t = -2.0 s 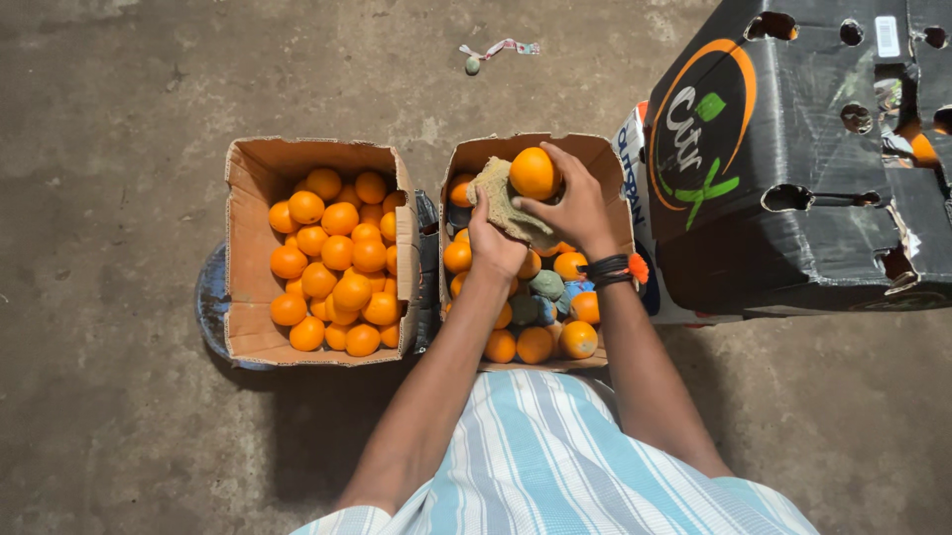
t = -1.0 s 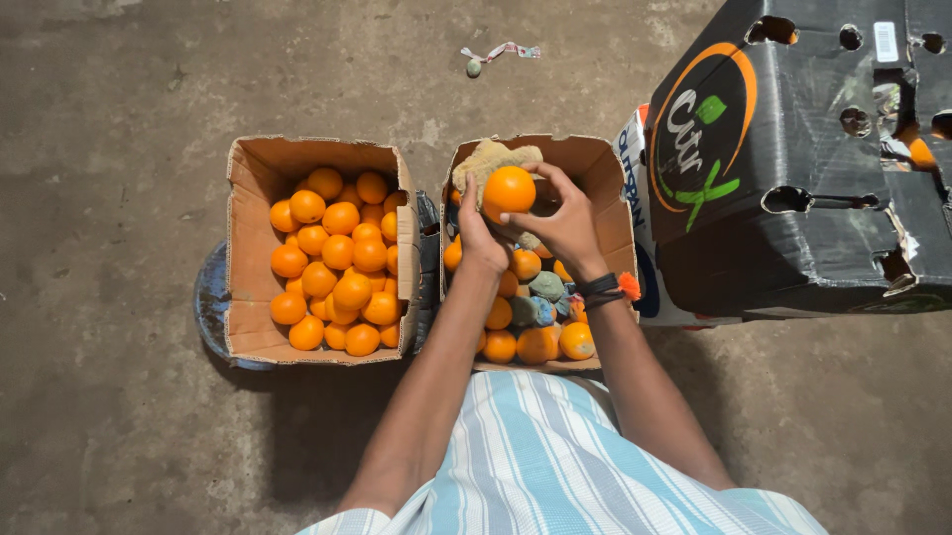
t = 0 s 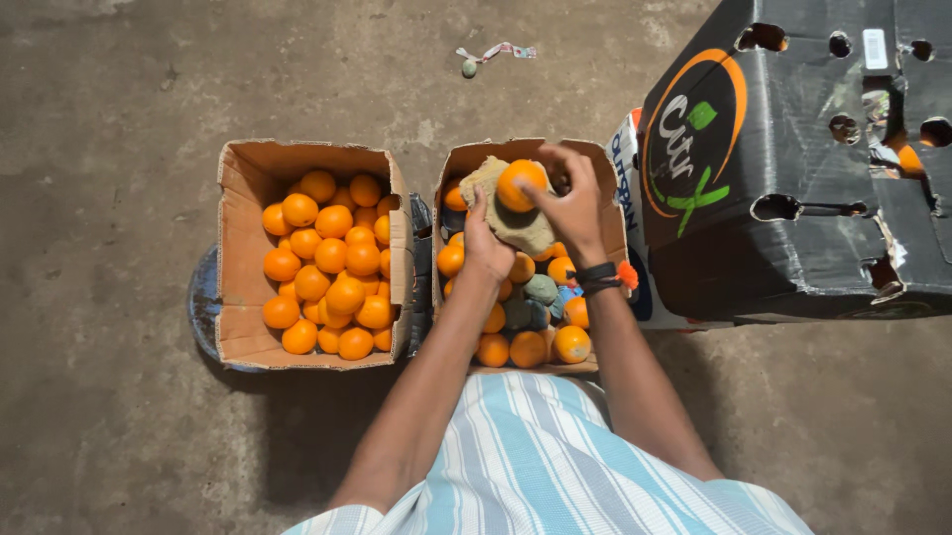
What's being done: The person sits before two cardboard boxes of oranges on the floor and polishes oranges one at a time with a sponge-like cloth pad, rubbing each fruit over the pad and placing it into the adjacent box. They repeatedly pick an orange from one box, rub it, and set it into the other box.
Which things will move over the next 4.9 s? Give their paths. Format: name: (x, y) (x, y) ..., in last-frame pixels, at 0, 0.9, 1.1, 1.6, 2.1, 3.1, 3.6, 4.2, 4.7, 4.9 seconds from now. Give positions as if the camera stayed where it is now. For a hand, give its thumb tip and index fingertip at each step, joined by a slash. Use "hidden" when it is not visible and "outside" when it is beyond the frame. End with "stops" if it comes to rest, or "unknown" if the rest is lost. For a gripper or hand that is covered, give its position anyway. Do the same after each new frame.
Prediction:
beige cloth pad: (506, 211) (502, 198) (506, 196) (505, 202) (504, 208) (506, 207) (494, 176) (504, 174) (507, 173) (511, 210)
orange: (522, 186) (540, 171) (508, 203) (513, 199) (516, 189) (515, 199) (505, 211) (510, 215) (510, 214) (521, 189)
right hand: (513, 182)/(539, 143) (525, 192)/(554, 142) (511, 217)/(523, 155) (506, 213)/(525, 151) (506, 212)/(534, 142) (508, 219)/(526, 157) (501, 234)/(509, 181) (499, 240)/(505, 184) (501, 233)/(512, 180) (508, 204)/(529, 156)

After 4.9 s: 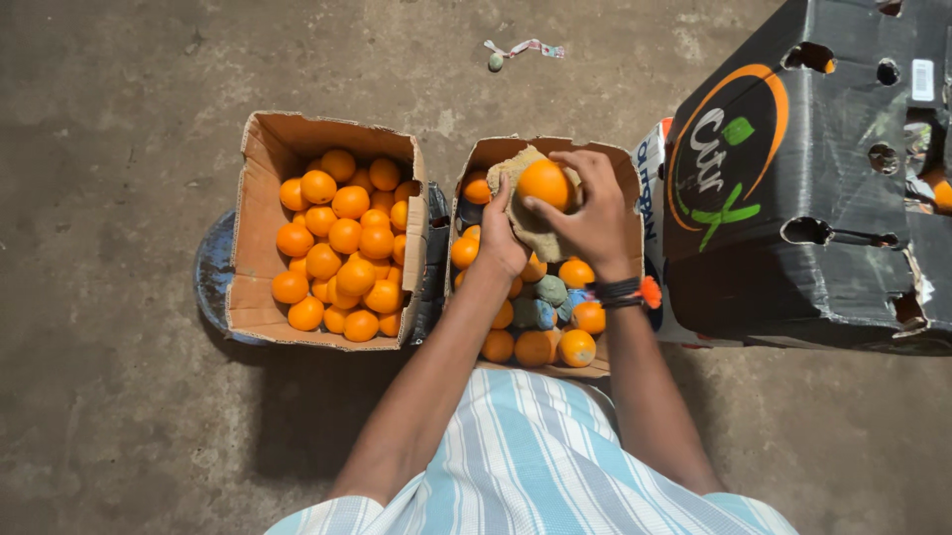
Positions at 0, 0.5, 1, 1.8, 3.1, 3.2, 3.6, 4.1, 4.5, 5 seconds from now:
beige cloth pad: (528, 208) (528, 213) (534, 179) (539, 209) (541, 220) (542, 226) (538, 189) (540, 188) (545, 185) (536, 187)
orange: (543, 187) (557, 183) (536, 217) (551, 201) (548, 214) (569, 194) (536, 226) (546, 221) (538, 220) (537, 224)
left hand: (501, 168)/(535, 162) (507, 175)/(538, 168) (508, 177)/(545, 176) (512, 176)/(552, 172) (524, 184)/(561, 189) (525, 181)/(561, 180) (516, 181)/(551, 190) (520, 180)/(558, 183) stops
right hand: (529, 201)/(554, 156) (540, 204)/(562, 150) (532, 244)/(540, 188) (549, 215)/(570, 160) (536, 226)/(553, 185) (553, 209)/(578, 166) (532, 238)/(542, 192) (530, 238)/(543, 191) (528, 251)/(537, 184) (531, 236)/(538, 191)

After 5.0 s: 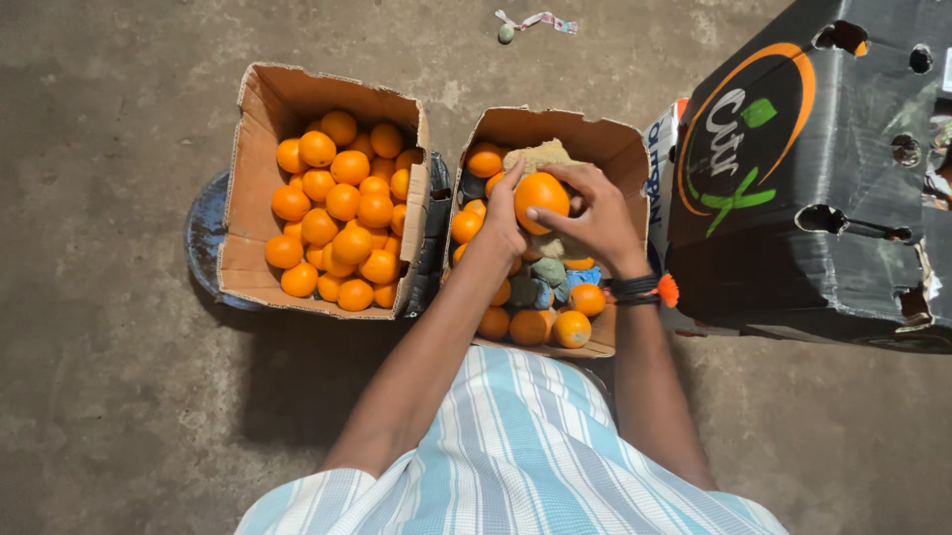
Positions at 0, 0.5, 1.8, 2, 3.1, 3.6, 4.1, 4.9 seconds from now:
beige cloth pad: (541, 163) (547, 218) (485, 148) (503, 159) (528, 161) (531, 148) (511, 147) (519, 159)
orange: (540, 202) (477, 113) (379, 163) stops
orange: hidden hidden (557, 229) (562, 230) (551, 205) (569, 241) (618, 195) (562, 126)
left hand: (524, 149)/(561, 157) (530, 159)/(569, 159) (428, 130)/(460, 108) (447, 133)/(483, 116) (498, 150)/(536, 140) (477, 121)/(511, 108) (453, 127)/(489, 109) (482, 137)/(510, 122)
right hand: (534, 213)/(545, 167) (521, 108)/(524, 82) (542, 237)/(552, 190) (539, 233)/(560, 200) (546, 240)/(549, 187) (567, 259)/(573, 220) (665, 190)/(595, 164) (544, 149)/(571, 98)

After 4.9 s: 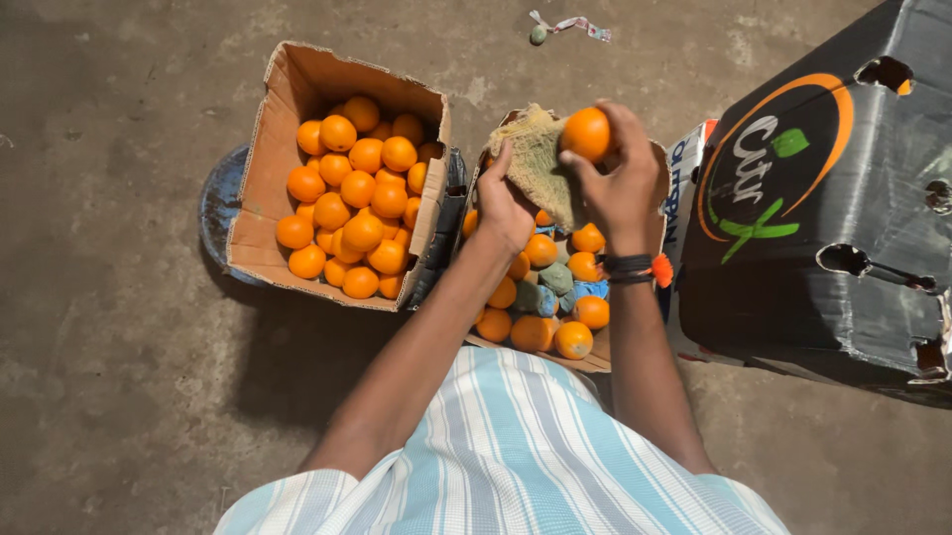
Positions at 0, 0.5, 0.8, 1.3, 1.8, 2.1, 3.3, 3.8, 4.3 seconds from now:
beige cloth pad: (538, 163) (537, 166) (536, 163) (545, 129) (568, 129) (555, 190) (574, 147) stops
orange: (586, 135) (629, 150) (575, 154) (538, 167) (554, 178) (573, 140) (572, 181) (562, 183) (556, 192)
left hand: (504, 138)/(533, 125) (488, 137)/(521, 125) (509, 140)/(538, 130) (505, 134)/(543, 146) (525, 131)/(571, 141) (536, 138)/(573, 132) (544, 145)/(583, 153) (534, 140)/(582, 152) (528, 143)/(576, 153)
right hand: (565, 157)/(598, 107) (685, 144)/(629, 138) (547, 176)/(597, 117) (530, 188)/(555, 133) (537, 205)/(556, 136) (554, 171)/(590, 110) (554, 202)/(575, 149) (548, 216)/(571, 142) (549, 208)/(569, 141)

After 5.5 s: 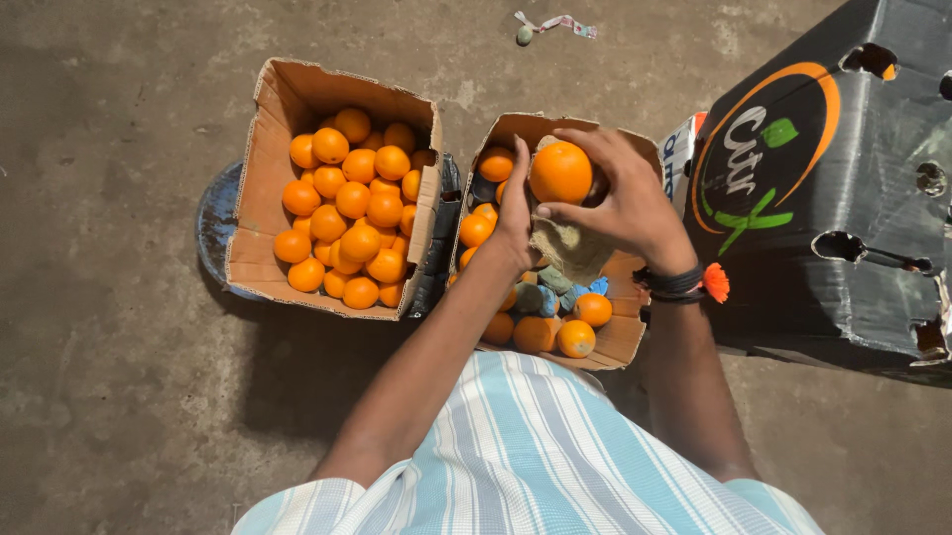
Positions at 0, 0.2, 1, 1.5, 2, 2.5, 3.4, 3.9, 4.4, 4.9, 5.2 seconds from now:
beige cloth pad: (565, 235) (556, 219) (563, 210) (567, 216) (561, 220) (558, 216) (545, 219) (557, 163) (550, 225) (556, 221) (552, 229)
orange: (561, 174) (566, 155) (586, 164) (593, 174) (582, 174) (595, 176) (554, 182) (549, 199) (554, 180) (547, 194) (541, 198)
left hand: (518, 142)/(584, 158) (516, 137)/(578, 142) (545, 164)/(583, 156) (547, 168)/(585, 167) (540, 168)/(579, 165) (536, 171)/(572, 166) (520, 161)/(556, 159) (519, 159)/(551, 164) (524, 159)/(560, 170) stops
right hand: (551, 201)/(568, 127) (552, 189)/(574, 118) (568, 203)/(589, 133) (568, 206)/(607, 146) (568, 214)/(594, 141) (566, 204)/(603, 141) (555, 222)/(571, 142) (532, 230)/(553, 161) (542, 200)/(573, 145) (537, 216)/(555, 158) (540, 230)/(550, 155)

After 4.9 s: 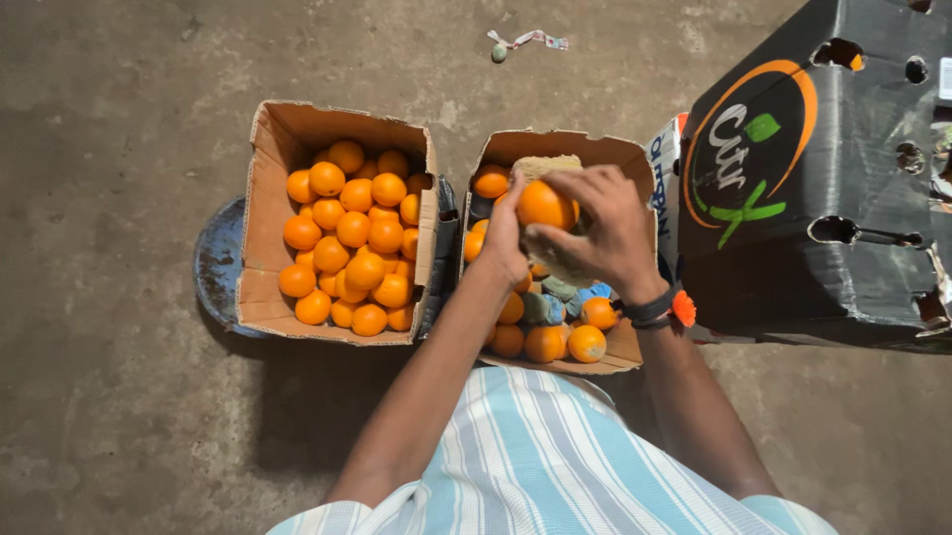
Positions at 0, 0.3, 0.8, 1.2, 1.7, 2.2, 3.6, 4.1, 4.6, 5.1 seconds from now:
beige cloth pad: (553, 230) (551, 238) (550, 177) (555, 245) (567, 241) (572, 229) (457, 169) (492, 177) (532, 211) (550, 172)
orange: (546, 207) (541, 211) (542, 215) (551, 199) (578, 185) (581, 149) (395, 206) stops
orange: hidden hidden hidden hidden hidden hidden (516, 242) (586, 200) (534, 177) (537, 203)
left hand: (516, 173)/(553, 177) (514, 174)/(553, 180) (515, 173)/(557, 180) (530, 177)/(566, 177) (538, 177)/(573, 180) (529, 183)/(566, 182) (408, 165)/(433, 141) (452, 158)/(479, 145) (496, 168)/(528, 157) (500, 176)/(548, 178)
right hand: (537, 227)/(549, 171) (541, 241)/(544, 168) (531, 243)/(543, 168) (536, 225)/(569, 165) (563, 204)/(598, 145) (587, 153)/(608, 125) (495, 222)/(504, 174) (606, 182)/(578, 180) (533, 203)/(553, 146) (541, 218)/(552, 171)

